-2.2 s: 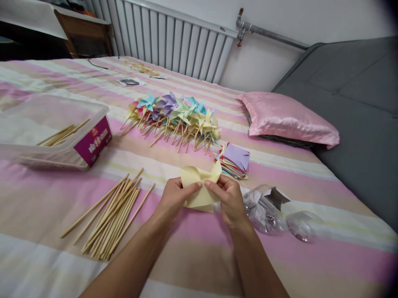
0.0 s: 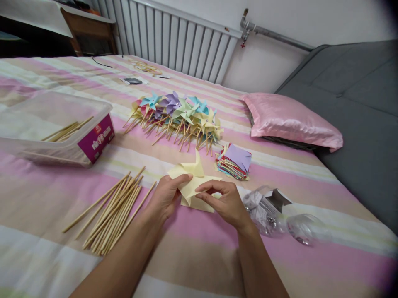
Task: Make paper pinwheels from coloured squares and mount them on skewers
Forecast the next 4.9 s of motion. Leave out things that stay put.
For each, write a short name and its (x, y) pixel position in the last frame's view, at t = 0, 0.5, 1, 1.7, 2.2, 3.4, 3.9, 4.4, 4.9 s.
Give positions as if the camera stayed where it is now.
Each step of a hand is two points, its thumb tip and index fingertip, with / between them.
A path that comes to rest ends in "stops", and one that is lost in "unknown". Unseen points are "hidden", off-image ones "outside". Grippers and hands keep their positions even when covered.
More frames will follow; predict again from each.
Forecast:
pale yellow paper pinwheel: (194, 180) (195, 179) (197, 179) (198, 179) (196, 179) (205, 190) (199, 186) (190, 181) (193, 179)
left hand: (194, 175)/(194, 172) (196, 176)/(195, 174) (197, 176)/(197, 174) (200, 180)/(199, 180) (196, 174)/(195, 172) (207, 191)/(203, 193) (199, 182)/(194, 188) (189, 176)/(189, 175) (193, 175)/(188, 182)
right hand: (198, 194)/(196, 191) (199, 183)/(199, 184) (204, 179)/(203, 181) (203, 180)/(203, 180) (203, 180)/(216, 172) (206, 192)/(210, 172) (209, 182)/(220, 159) (198, 195)/(189, 190) (196, 185)/(195, 187)

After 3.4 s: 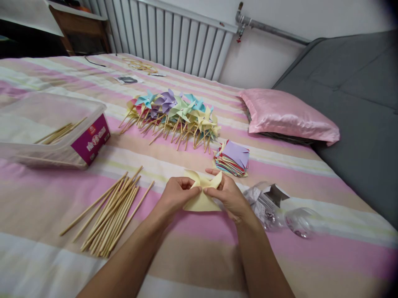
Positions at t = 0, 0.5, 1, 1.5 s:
pale yellow paper pinwheel: (202, 188) (196, 184) (187, 180) (189, 178)
left hand: (204, 189)/(200, 192) (196, 181)/(192, 186) (186, 175)/(186, 174) (190, 174)/(185, 181)
right hand: (203, 190)/(207, 170) (206, 180)/(217, 157) (195, 194)/(186, 189) (193, 184)/(192, 186)

